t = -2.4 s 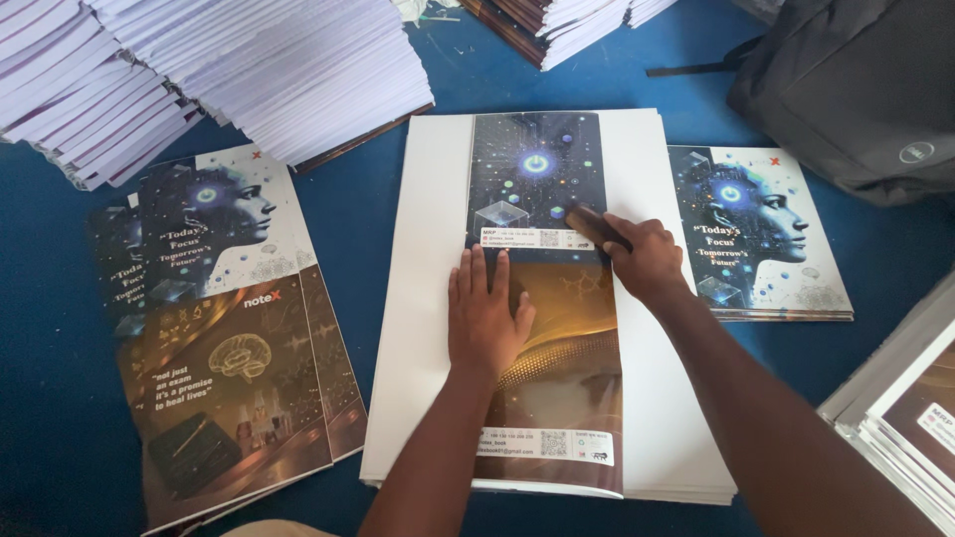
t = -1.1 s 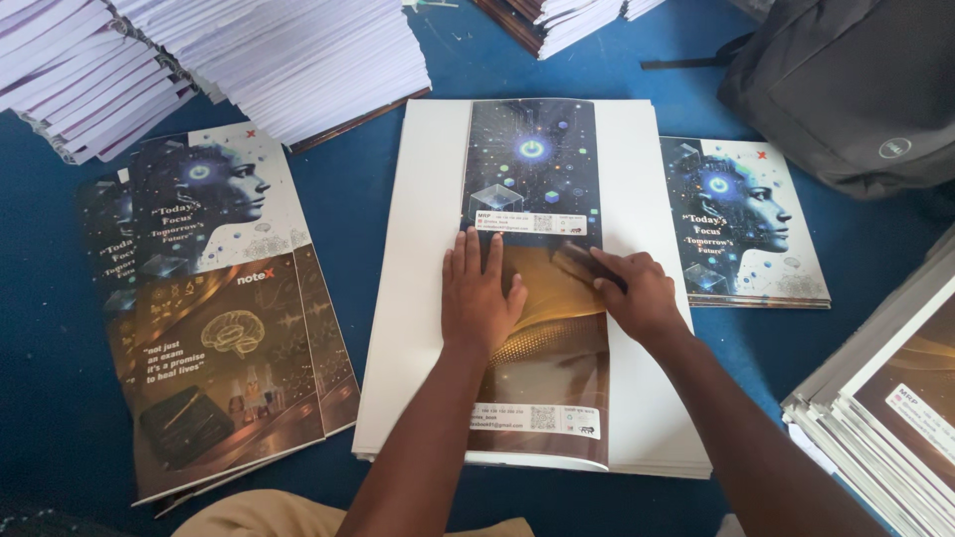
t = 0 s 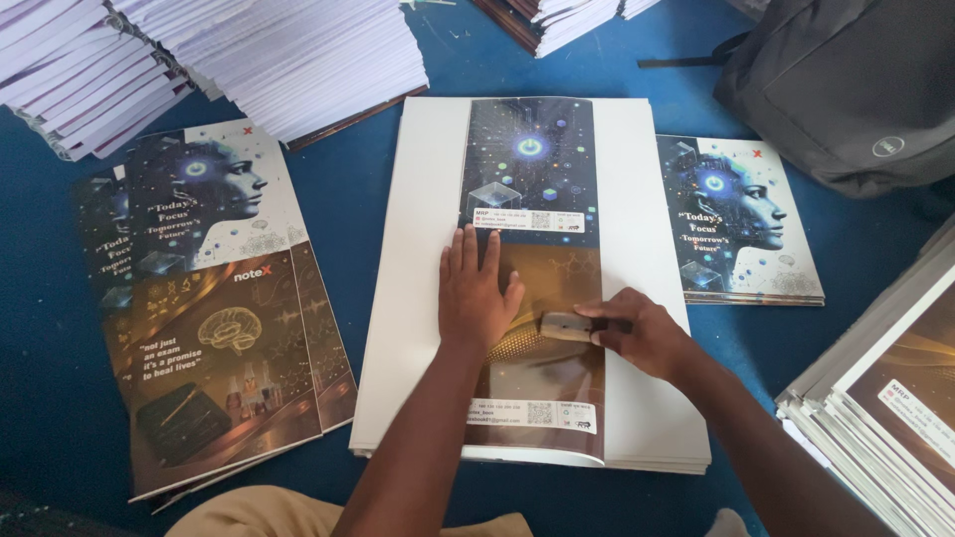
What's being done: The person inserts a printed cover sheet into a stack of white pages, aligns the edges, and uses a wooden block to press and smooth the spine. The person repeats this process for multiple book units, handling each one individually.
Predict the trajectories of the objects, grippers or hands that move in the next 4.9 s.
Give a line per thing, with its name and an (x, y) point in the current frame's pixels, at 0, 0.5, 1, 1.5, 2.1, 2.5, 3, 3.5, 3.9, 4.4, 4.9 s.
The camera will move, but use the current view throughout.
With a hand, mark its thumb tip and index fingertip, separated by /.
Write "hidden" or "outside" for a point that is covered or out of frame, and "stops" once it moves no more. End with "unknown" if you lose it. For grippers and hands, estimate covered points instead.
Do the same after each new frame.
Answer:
wooden block: (579, 327) (576, 349) (578, 369) (586, 395) (594, 420) (602, 435) (607, 434) (681, 303) (725, 302) stops
right hand: (599, 344)/(577, 312) (600, 361)/(576, 332) (603, 376)/(574, 352) (604, 394)/(575, 372) (613, 413)/(585, 397) (626, 430)/(594, 414) (632, 430)/(605, 416) (686, 307)/(684, 286) (732, 305)/(746, 283) (730, 311)/(764, 280) (668, 282)/(702, 252)

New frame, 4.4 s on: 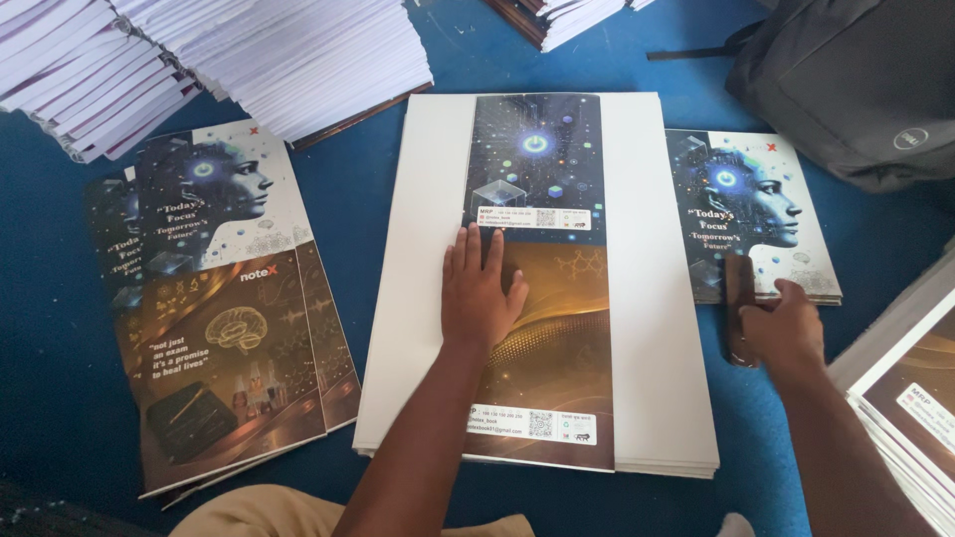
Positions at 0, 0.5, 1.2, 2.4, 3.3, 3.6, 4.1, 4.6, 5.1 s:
printed cover sheet: (537, 270) (538, 271) (536, 273) (534, 272) (491, 260) (469, 260) (439, 247) (396, 271) (319, 325)
left hand: (519, 275)/(496, 231) (517, 276)/(495, 232) (516, 277)/(493, 232) (628, 298)/(543, 241) (516, 243)/(486, 197) (478, 236)/(449, 190) (412, 229)/(395, 175) (350, 277)/(351, 241) (256, 355)/(244, 299)
right hand: (744, 314)/(781, 283) (677, 284)/(714, 253) (618, 296)/(643, 272) (639, 254)/(597, 262) (618, 270)/(600, 282) (614, 273)/(600, 281) (610, 278)/(596, 282) (602, 281)/(598, 287) (596, 290)/(594, 287)

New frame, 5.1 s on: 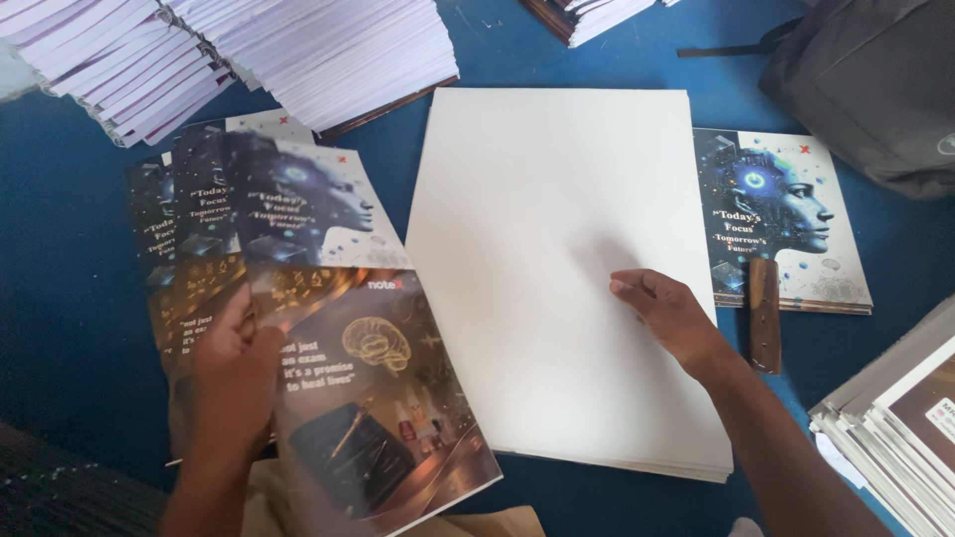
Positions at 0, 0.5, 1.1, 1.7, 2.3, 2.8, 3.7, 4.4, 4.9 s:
printed cover sheet: (340, 306) (279, 304) (244, 288) (240, 275) (237, 251) (240, 251) (259, 257) stops
left hand: (279, 332)/(269, 277) (219, 328)/(205, 287) (167, 302)/(164, 266) (168, 270)/(173, 256) (166, 263)/(138, 232) (167, 276)/(157, 259) (348, 259)/(339, 236) (429, 278)/(422, 258) (446, 298)/(434, 268)
right hand: (613, 284)/(611, 282) (612, 290)/(614, 282) (611, 293)/(613, 281) (612, 293)/(615, 282) (614, 297)/(618, 283) (614, 296)/(621, 281) (616, 300)/(624, 282) (623, 318)/(621, 292) (644, 339)/(650, 310)

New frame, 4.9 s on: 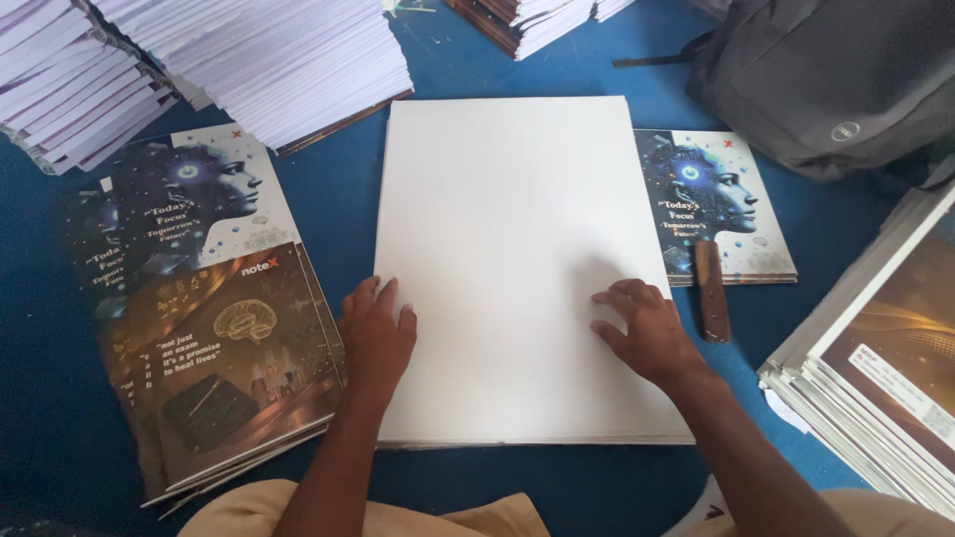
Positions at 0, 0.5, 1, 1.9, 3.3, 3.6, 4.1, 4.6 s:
printed cover sheet: (519, 263) (519, 263) (519, 263) (535, 254) (550, 255) (559, 255) (583, 248) (569, 238)
left hand: (408, 309)/(393, 282) (425, 316)/(393, 281) (441, 324)/(395, 285) (395, 298)/(367, 288) (439, 302)/(423, 277) (443, 303)/(427, 278) (449, 305)/(438, 276) (453, 305)/(438, 279)
right hand: (595, 326)/(598, 300) (625, 338)/(647, 303) (628, 337)/(671, 309) (691, 282)/(695, 270) (649, 272)/(654, 248) (629, 270)/(617, 256) (599, 287)/(620, 237) (560, 299)/(610, 224)

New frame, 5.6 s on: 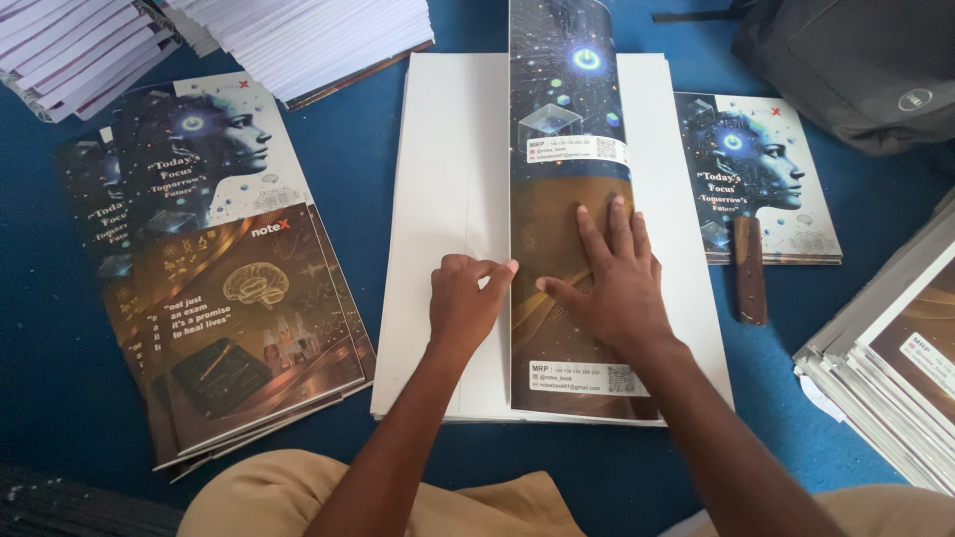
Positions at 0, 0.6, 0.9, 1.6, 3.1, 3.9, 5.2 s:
printed cover sheet: (573, 212) (563, 210) (562, 210) (547, 214) (534, 218) stops
left hand: (514, 268)/(502, 274) (508, 278)/(499, 281) (504, 275)/(468, 257) (476, 271)/(444, 250) (451, 277)/(446, 250) (469, 280)/(472, 255) (525, 237)/(496, 210)
right hand: (540, 289)/(581, 207) (586, 234)/(619, 180) (584, 236)/(620, 188) (556, 240)/(599, 185) (536, 248)/(575, 192) (535, 247)/(572, 195) (534, 248)/(569, 202)

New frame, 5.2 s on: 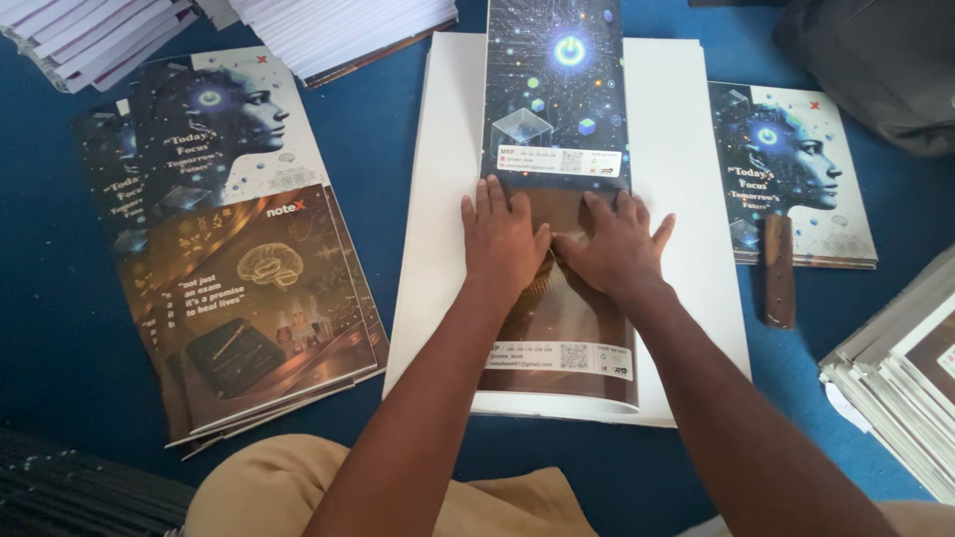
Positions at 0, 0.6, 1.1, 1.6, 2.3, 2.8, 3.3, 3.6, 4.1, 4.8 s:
wooden block: (779, 270) (779, 270) (779, 270) (779, 270) (771, 255) (735, 209) (626, 208) (624, 208) (625, 184) (625, 153)
left hand: (545, 229)/(516, 201) (541, 231)/(510, 183) stops
right hand: (555, 241)/(592, 194) (577, 234)/(605, 206) (625, 231)/(629, 203) (700, 238)/(708, 216) (762, 271)/(781, 263) (729, 234)/(739, 210) (621, 231)/(618, 198) (622, 230)/(616, 197) (625, 208)/(620, 175) (623, 182)/(621, 151)

